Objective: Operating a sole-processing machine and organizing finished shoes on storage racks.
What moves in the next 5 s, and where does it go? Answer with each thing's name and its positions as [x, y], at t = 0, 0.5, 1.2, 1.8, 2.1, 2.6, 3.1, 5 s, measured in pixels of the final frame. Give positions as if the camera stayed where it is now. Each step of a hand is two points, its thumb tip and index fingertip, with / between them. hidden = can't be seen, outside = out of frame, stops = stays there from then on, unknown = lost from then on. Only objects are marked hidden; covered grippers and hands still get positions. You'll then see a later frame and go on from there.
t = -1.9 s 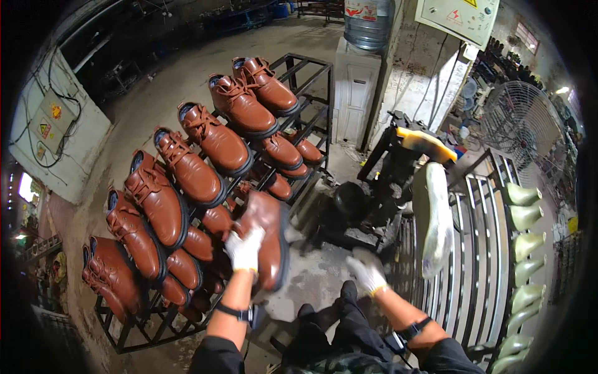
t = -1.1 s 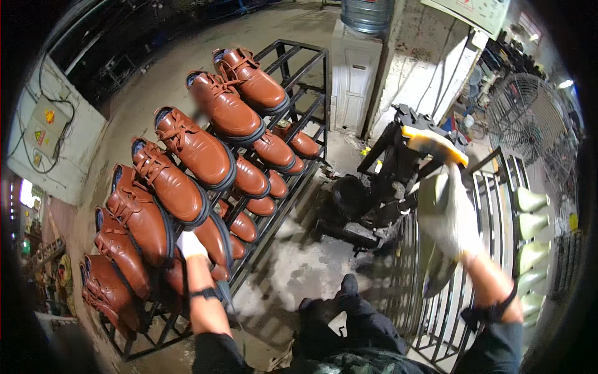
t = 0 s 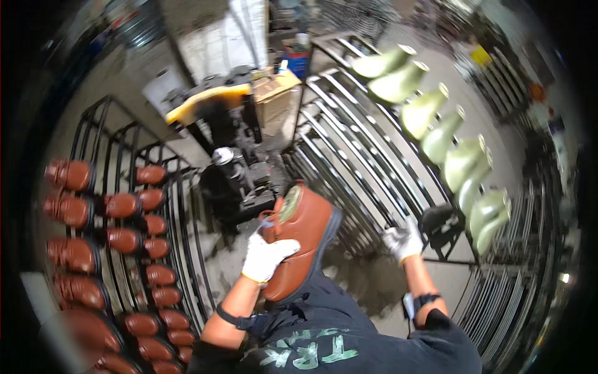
brown leather shoe: [299, 241] [289, 229] [250, 164] [241, 186] [244, 188] [248, 174] [252, 293] [125, 273]
brown leather shoe: [141, 322] [141, 322] [141, 322] [141, 322] [141, 322] [141, 322] [141, 322] [179, 314]
pale green shoe last: [291, 203] [259, 188] hidden hidden hidden hidden [250, 171] [352, 175]
left hand: [296, 245]/[287, 225] [234, 261]/[221, 250] [236, 249]/[230, 250] [226, 186]/[217, 165] [224, 192]/[220, 174] [258, 206]/[253, 196] [263, 304]/[248, 280] [166, 345]/[165, 342]
right hand: [409, 219]/[397, 221] [306, 199]/[289, 196] [224, 147]/[245, 102] [235, 187]/[235, 180] [240, 192]/[241, 184] [255, 190]/[250, 184] [284, 318]/[267, 292] [327, 182]/[321, 165]

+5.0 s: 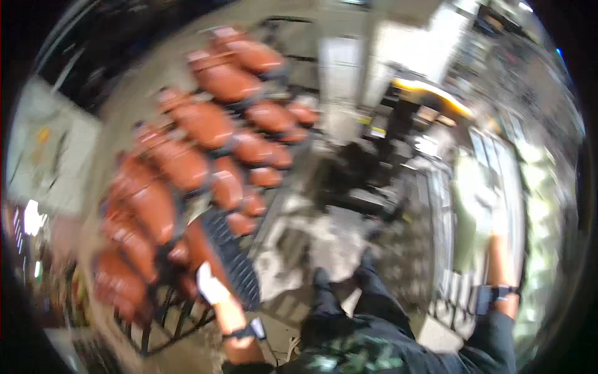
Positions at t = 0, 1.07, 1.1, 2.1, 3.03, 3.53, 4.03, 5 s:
brown leather shoe: [221, 260] [421, 207] [422, 201] [408, 181] [409, 165] [412, 161] [417, 175] [430, 180]
pale green shoe last: [470, 210] [490, 262] stops
left hand: [186, 284]/[186, 280] [403, 228]/[400, 222] [399, 233]/[395, 225] [396, 162]/[389, 138] [405, 205]/[406, 189] [395, 221]/[408, 200] [426, 223]/[424, 198] [432, 262]/[413, 239]
right hand: [448, 207]/[447, 191] [446, 195]/[460, 168] [445, 187]/[462, 157] [415, 164]/[407, 152] [419, 193]/[413, 186] [418, 196]/[417, 185] [409, 131]/[433, 112] [423, 139]/[443, 120]

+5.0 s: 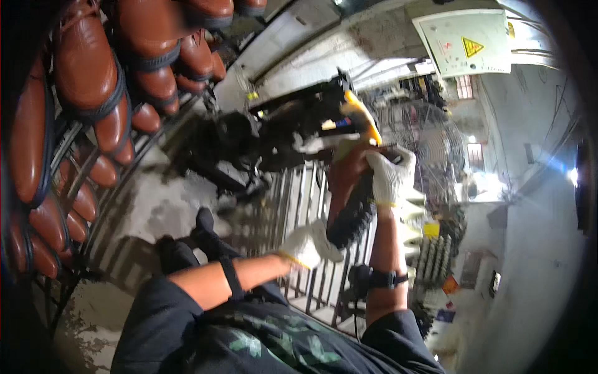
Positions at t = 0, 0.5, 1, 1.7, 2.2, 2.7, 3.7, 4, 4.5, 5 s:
brown leather shoe: [355, 194] [359, 199] [355, 189] [361, 190] [348, 202] [336, 238] [266, 262] [266, 283] [241, 267] [217, 280]
left hand: [345, 261]/[326, 237] [324, 268]/[313, 250] [325, 229]/[327, 226] [336, 249]/[337, 242] [342, 151]/[336, 152] [312, 199]/[318, 183] [261, 295]/[265, 290] [253, 300]/[241, 290] [260, 289]/[257, 280] [216, 279]/[212, 273]
right hand: [372, 162]/[392, 157] [377, 166]/[412, 167] [370, 161]/[403, 165] [379, 159]/[402, 156] [371, 160]/[400, 156] [344, 224]/[383, 209] [280, 299]/[291, 271] [288, 302]/[290, 264] [275, 288]/[274, 264] [236, 297]/[240, 230]

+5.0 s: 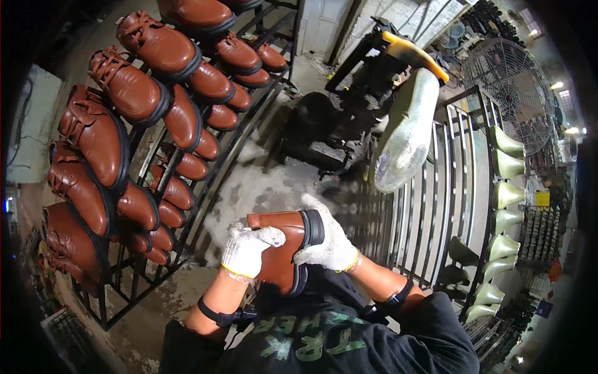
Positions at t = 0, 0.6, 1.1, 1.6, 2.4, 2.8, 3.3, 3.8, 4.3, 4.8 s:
brown leather shoe: [283, 248] [184, 186] [174, 152] [169, 154] stops
brown leather shoe: [137, 206] [137, 206] [144, 213] [150, 220] [348, 212] [425, 207] [429, 202] [414, 208] [412, 204] [413, 198]
pale green shoe last: [406, 131] [406, 131] [406, 131] [414, 134] [465, 225] [455, 237] [466, 236] stops
pale green shoe last: hidden hidden hidden hidden hidden hidden [431, 154] [405, 167] [405, 163] [403, 157]
left hand: [278, 245]/[277, 240] [183, 185]/[173, 190] [142, 148]/[131, 145] [128, 184]/[132, 186] [304, 189]/[304, 178] [387, 184]/[385, 169] [369, 186]/[370, 167] [381, 169]/[400, 153] [364, 161]/[371, 152] [362, 182]/[366, 174]
right hand: [297, 264]/[307, 199] [278, 225]/[281, 207] [315, 245]/[316, 238] [451, 164]/[439, 154] [441, 231]/[432, 218] [435, 229]/[435, 229] [444, 194]/[430, 181] [421, 204]/[412, 192] [426, 209]/[413, 198] [435, 197]/[418, 187]

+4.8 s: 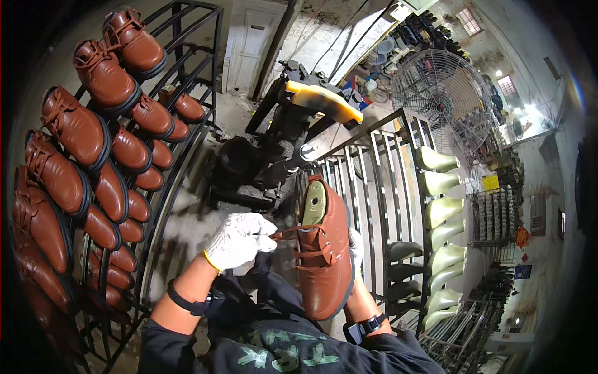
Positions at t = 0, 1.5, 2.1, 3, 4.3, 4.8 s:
brown leather shoe: [325, 248] [332, 179] [320, 195] [320, 201] [190, 297] [162, 309]
left hand: [269, 243]/[273, 234] [314, 193]/[305, 168] [280, 195]/[300, 204] [351, 159]/[341, 118] [197, 302]/[193, 295] [183, 323]/[175, 307]
right hand: [352, 238]/[334, 230] [327, 188]/[319, 180] [318, 205]/[310, 195] [320, 202]/[317, 195] [220, 304]/[207, 272] [199, 313]/[177, 294]

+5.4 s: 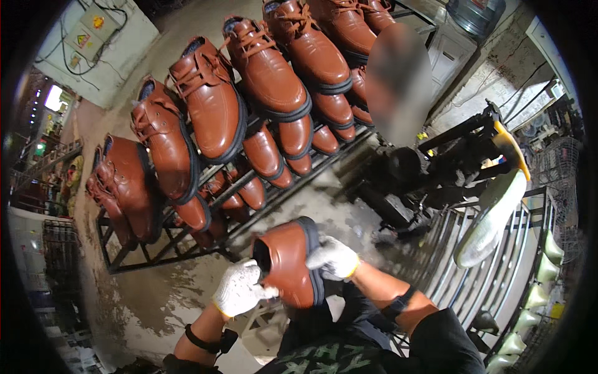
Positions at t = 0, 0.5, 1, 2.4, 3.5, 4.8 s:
brown leather shoe: [290, 262] [232, 187] [226, 176] stops
brown leather shoe: [192, 211] [192, 211] [173, 226] [482, 265] [519, 216] [490, 232]
pale green shoe last: [491, 219] [491, 219] [494, 220] hidden [501, 299] [501, 299]
left hand: [273, 291]/[261, 280] [208, 177]/[205, 174] [222, 215]/[233, 204] [429, 245]/[433, 246] [479, 192]/[485, 177] [442, 253]/[438, 241]
right hand: [311, 265]/[298, 251] [348, 282]/[344, 276] [464, 254]/[464, 248] [481, 283]/[480, 277] [507, 207]/[505, 192] [459, 251]/[456, 248]

